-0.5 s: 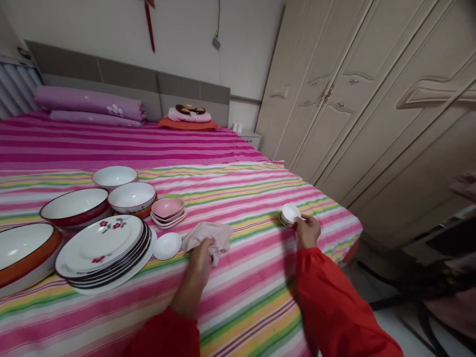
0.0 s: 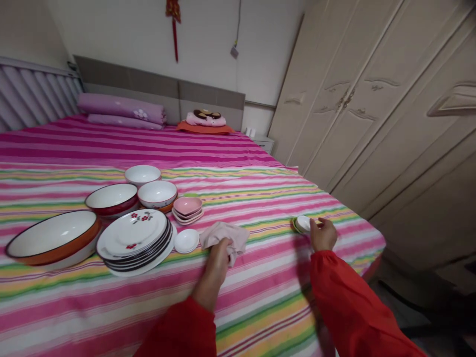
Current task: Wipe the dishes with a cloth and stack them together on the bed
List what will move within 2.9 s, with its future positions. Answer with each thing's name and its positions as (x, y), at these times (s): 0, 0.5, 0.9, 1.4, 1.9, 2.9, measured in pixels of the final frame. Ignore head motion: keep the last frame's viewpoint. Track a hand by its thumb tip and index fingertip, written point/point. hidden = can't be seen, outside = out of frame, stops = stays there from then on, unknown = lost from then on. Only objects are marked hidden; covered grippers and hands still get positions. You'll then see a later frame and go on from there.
pale pink cloth: (226, 238) (235, 235) (235, 235) (217, 238) (219, 233) (213, 228)
small white dish: (187, 240) (186, 241) (193, 241) (229, 216) (233, 219) (241, 219)
left hand: (233, 239)/(228, 240) (230, 253)/(233, 251) (221, 246)/(236, 248) (229, 234)/(227, 235) (232, 240)/(234, 227) (221, 228)/(225, 227)
right hand: (308, 217)/(310, 218) (190, 242)/(194, 235) (202, 233)/(199, 235) (235, 217)/(235, 219) (236, 223)/(235, 216) (246, 220)/(245, 216)

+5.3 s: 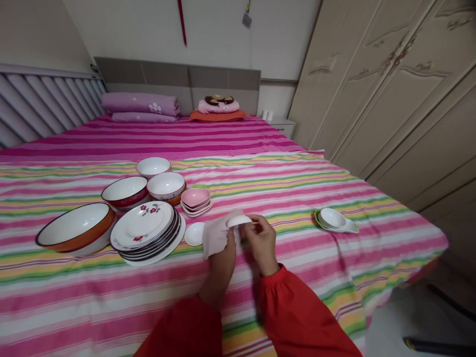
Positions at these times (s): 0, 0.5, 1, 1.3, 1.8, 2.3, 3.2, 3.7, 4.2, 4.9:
pale pink cloth: hidden (223, 236) (228, 229) (227, 231) (221, 227) (222, 229) (226, 233) (238, 239) (251, 246) (251, 236)
small white dish: (239, 220) (247, 218) (251, 219) (252, 219) (243, 224) (245, 223) (248, 220) (314, 209) (330, 215) (330, 216)
right hand: (242, 222)/(245, 221) (244, 222)/(247, 223) (244, 227)/(246, 226) (244, 227)/(248, 225) (239, 230)/(242, 224) (252, 222)/(250, 215) (252, 219)/(253, 217) (320, 214)/(323, 211) (339, 211)/(345, 213) (206, 234)/(205, 233)

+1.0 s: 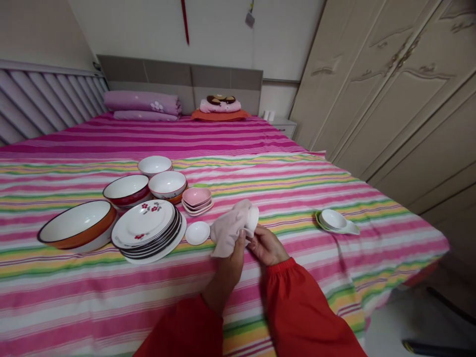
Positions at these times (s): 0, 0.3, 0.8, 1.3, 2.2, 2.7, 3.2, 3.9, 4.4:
pale pink cloth: (229, 228) (228, 230) (222, 226) (223, 228) (227, 232) (239, 239) (252, 246) (252, 236) (226, 235)
small white dish: (252, 219) (253, 219) (244, 224) (246, 223) (250, 220) (316, 210) (331, 216) stops
small white dish: (197, 233) (197, 233) (197, 233) (197, 233) (197, 233) (197, 233) (197, 233) (196, 233) (238, 210)
left hand: (243, 228)/(239, 221) (244, 233)/(238, 224) (232, 222)/(238, 227) (233, 219)/(240, 238) (239, 217)/(243, 220) unknown
right hand: (245, 227)/(247, 225) (245, 227)/(248, 225) (240, 230)/(243, 224) (253, 222)/(251, 215) (253, 219)/(253, 217) (321, 214)/(324, 212) (340, 212)/(346, 213) (207, 233)/(206, 232) (243, 212)/(245, 212)

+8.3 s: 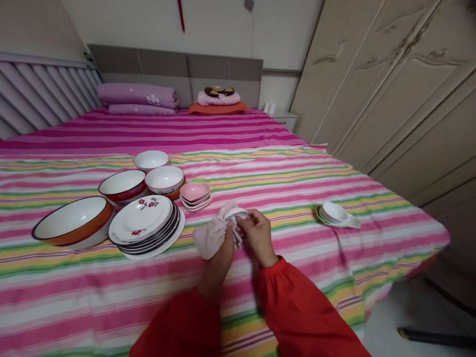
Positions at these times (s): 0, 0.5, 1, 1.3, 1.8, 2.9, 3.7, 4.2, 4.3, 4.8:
pale pink cloth: hidden hidden (219, 230) (221, 233) (220, 232) (219, 234) (228, 233) (227, 235) (223, 236) (208, 236)
small white dish: (237, 214) (250, 208) (244, 213) (249, 211) (247, 211) (245, 214) (338, 208) (329, 211) stops
right hand: (239, 216)/(241, 214) (244, 212)/(249, 212) (241, 219)/(245, 219) (246, 213)/(248, 213) (243, 214)/(246, 216) (246, 211)/(248, 210) (345, 208)/(347, 210) (324, 195)/(324, 198) (287, 191)/(288, 195) (201, 190)/(207, 196)

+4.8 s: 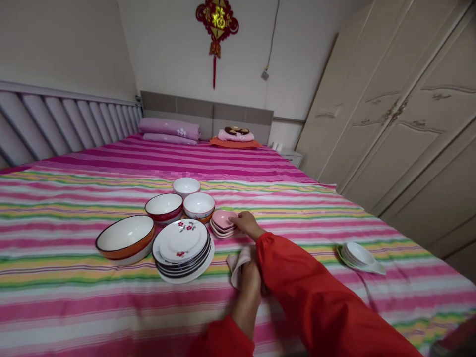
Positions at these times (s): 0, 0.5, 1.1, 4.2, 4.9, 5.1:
pale pink cloth: (239, 266) (243, 261) (247, 255) (242, 261) (259, 257) (259, 257)
small pink bowl with green leaf handle: (224, 218) (242, 208) (267, 238) (263, 242) (284, 239) (279, 240)
right hand: (231, 218)/(237, 224) (249, 215)/(251, 215) (271, 249)/(274, 244) (273, 241)/(273, 252) (275, 247)/(283, 261) (274, 248)/(279, 258)

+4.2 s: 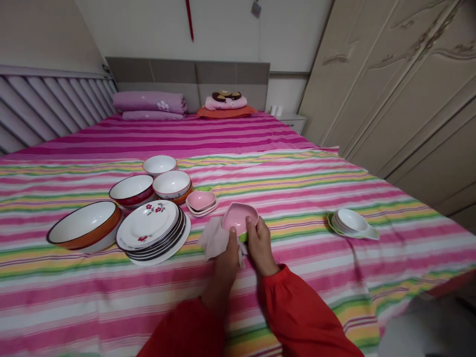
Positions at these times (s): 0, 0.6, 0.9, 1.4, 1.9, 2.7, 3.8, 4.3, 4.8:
pale pink cloth: (217, 239) (234, 234) (234, 235) (233, 236) (233, 235) (234, 233) (217, 240) (224, 244) (238, 243)
small pink bowl with green leaf handle: (240, 218) (262, 214) (256, 216) (261, 214) (244, 229) hidden (235, 240) (237, 233) (248, 216)
left hand: (235, 226)/(235, 234) (243, 233)/(245, 233) unknown
right hand: (248, 217)/(250, 228) (250, 224)/(259, 236) (248, 224)/(255, 233) (250, 223)/(257, 235) (237, 230)/(238, 235) (241, 222)/(242, 227) (235, 228)/(235, 209) (239, 223)/(249, 202) (250, 215)/(248, 210)

